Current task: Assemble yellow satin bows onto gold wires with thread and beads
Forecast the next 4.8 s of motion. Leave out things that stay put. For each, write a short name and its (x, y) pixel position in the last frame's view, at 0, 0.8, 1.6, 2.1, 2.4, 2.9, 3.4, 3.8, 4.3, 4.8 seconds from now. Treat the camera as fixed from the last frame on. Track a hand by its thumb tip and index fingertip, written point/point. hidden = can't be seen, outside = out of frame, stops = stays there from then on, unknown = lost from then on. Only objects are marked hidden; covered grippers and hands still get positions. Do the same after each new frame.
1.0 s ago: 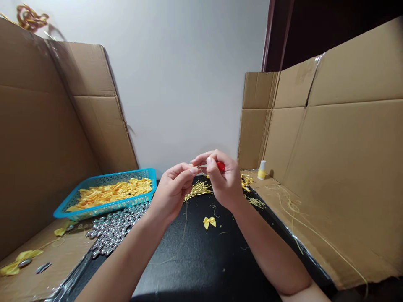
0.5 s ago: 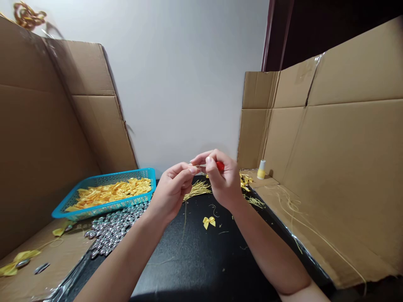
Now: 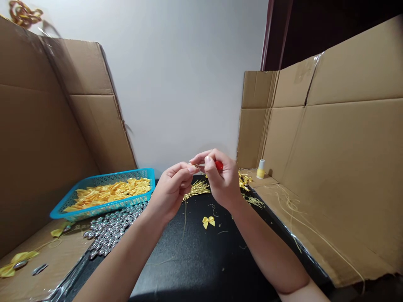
red needle threader: (218, 166) (219, 166) (218, 165) (218, 165) (218, 166) (218, 165) (212, 165) (207, 165) (205, 167) (205, 168)
length of yellow thread: (185, 214) (187, 214) (187, 214) (187, 214) (186, 214) (186, 214) (181, 215) (179, 216) (180, 217) (172, 208)
left hand: (197, 168)/(189, 180) (197, 167)/(193, 176) (197, 167)/(192, 178) (198, 167)/(192, 177) (198, 168)/(194, 176) (202, 168)/(197, 175) (200, 167)/(197, 176) (202, 171)/(198, 180) (205, 173)/(203, 181) (181, 154)/(191, 164)
right hand: (204, 159)/(199, 170) (206, 157)/(200, 169) (205, 158)/(202, 171) (205, 158)/(200, 169) (205, 158)/(201, 171) (205, 158)/(202, 171) (201, 157)/(196, 170) (209, 154)/(207, 173) (206, 155)/(205, 173) (209, 154)/(208, 168)

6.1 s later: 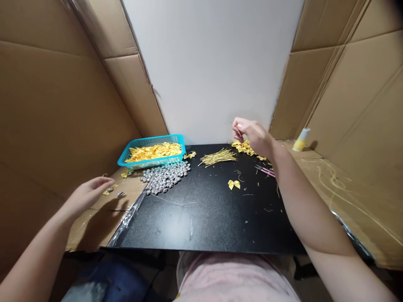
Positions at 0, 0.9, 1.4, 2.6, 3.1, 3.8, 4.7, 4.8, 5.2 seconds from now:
length of yellow thread: (157, 198) (157, 202) (192, 208) (204, 172) (206, 176) (206, 175) stops
sewing needle: hidden (228, 142) hidden (237, 133) (238, 136) (236, 136) (232, 137) stops
left hand: (121, 187)/(116, 188) (202, 209)/(198, 208) (201, 187)/(198, 192) (227, 125)/(220, 121) (224, 127)/(222, 121) (224, 127)/(221, 123) (226, 128)/(225, 123) stops
right hand: (237, 125)/(241, 136) (228, 133)/(234, 142) (224, 138)/(229, 145) (242, 129)/(247, 140) (242, 129)/(248, 139) (240, 131)/(245, 141) (236, 131)/(239, 143) stops

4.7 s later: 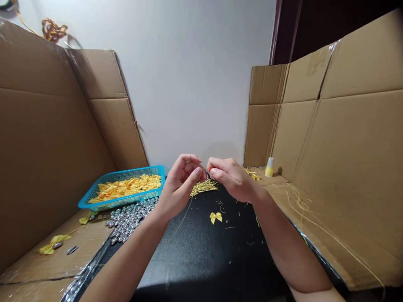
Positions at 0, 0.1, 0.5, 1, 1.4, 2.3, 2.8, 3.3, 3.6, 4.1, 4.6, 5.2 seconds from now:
left hand: (202, 168)/(201, 164) (202, 168)/(201, 164) (202, 169)/(200, 165) (202, 170)/(201, 165) (202, 169)/(200, 164) (203, 171)/(200, 167) (203, 171)/(201, 167) (202, 171)/(200, 166) (202, 171)/(200, 166) (200, 172)/(202, 164) (203, 174)/(205, 167) (204, 174)/(203, 177)
right hand: (211, 170)/(214, 180) (210, 170)/(213, 181) (210, 170)/(212, 182) (209, 172)/(211, 182) (211, 171)/(215, 180) (210, 172)/(213, 183) (210, 172)/(212, 183) (210, 173)/(213, 183) (209, 173)/(212, 184) (209, 174)/(214, 183) (209, 176)/(215, 183) (208, 178)/(212, 183)

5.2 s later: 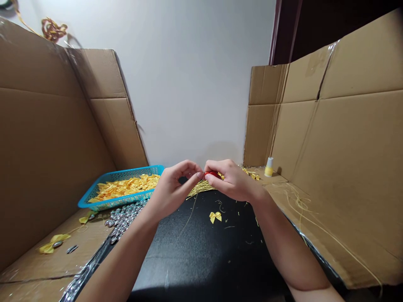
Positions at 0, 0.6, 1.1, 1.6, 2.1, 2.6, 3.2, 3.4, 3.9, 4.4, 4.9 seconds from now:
length of yellow thread: (192, 210) (190, 210) (191, 207) (190, 206) (188, 210) (202, 171) (200, 169) (199, 167) (198, 167) stops
left hand: (204, 173)/(203, 177) (203, 170)/(201, 177) (204, 173)/(205, 180) (208, 179)/(208, 185) (200, 174)/(198, 170) (205, 179)/(200, 187) (201, 175)/(195, 188) (199, 174)/(193, 186) (198, 173)/(193, 185) (196, 171)/(192, 182) (197, 168)/(193, 182)
right hand: (208, 177)/(211, 183) (209, 182)/(214, 185) (207, 183)/(211, 189) (208, 178)/(209, 185) (211, 176)/(214, 181) (209, 174)/(214, 181) (209, 173)/(214, 180) (210, 173)/(215, 180) (210, 173)/(215, 179) (206, 170)/(212, 179) (205, 169)/(209, 178)

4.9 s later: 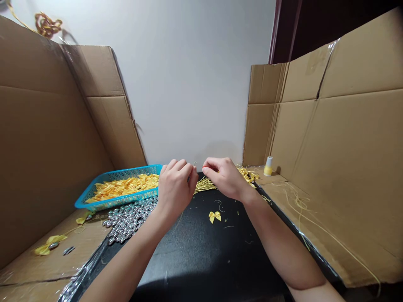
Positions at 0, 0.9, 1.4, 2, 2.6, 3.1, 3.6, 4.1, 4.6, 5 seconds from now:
length of yellow thread: (196, 164) (192, 158) (192, 153) (186, 156) (180, 187) (204, 194) (204, 196) (190, 191) (187, 188) (183, 187)
sewing needle: hidden (184, 158) (174, 151) (146, 144) (173, 158) (195, 170) hidden hidden hidden hidden
left hand: (196, 168)/(192, 182) (185, 160)/(181, 173) (176, 155)/(178, 165) (151, 151)/(157, 155) unknown
right hand: (204, 168)/(208, 177) (209, 166)/(212, 174) (223, 164)/(228, 172) (231, 166)/(237, 175) (300, 164)/(304, 169) (302, 192)/(306, 188) (196, 173)/(197, 176) (195, 188)/(196, 192) (189, 199)/(189, 202) (185, 206)/(186, 209)

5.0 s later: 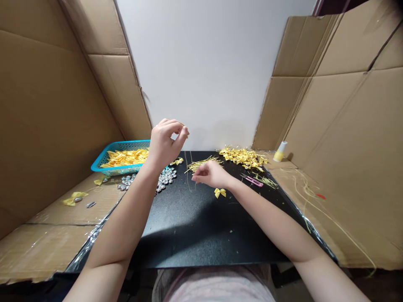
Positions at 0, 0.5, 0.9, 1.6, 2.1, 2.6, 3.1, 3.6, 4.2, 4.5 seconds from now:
length of yellow thread: (191, 161) (191, 161) (188, 161) (188, 161) (188, 161) (191, 156) (186, 154) (181, 156) (193, 132) (214, 163)
sewing needle: hidden (182, 123) (181, 122) (182, 122) (182, 122) (172, 118) (162, 115) (164, 120) (166, 127) (183, 171)
left hand: (186, 127)/(188, 140) (184, 127)/(186, 138) (183, 125)/(186, 137) (184, 125)/(186, 138) (183, 125)/(187, 138) (187, 127)/(189, 140) (163, 118)/(170, 128) (161, 119)/(167, 127) (163, 130)/(164, 141) (180, 175)/(172, 184)
right hand: (192, 179)/(193, 182) (192, 184)/(193, 187) (190, 187)/(190, 188) (190, 185)/(188, 178) (186, 184)/(187, 186) (186, 164)/(184, 161) (191, 165)/(195, 174) (186, 174)/(184, 181) (230, 138)/(238, 150) (249, 157)/(254, 168)

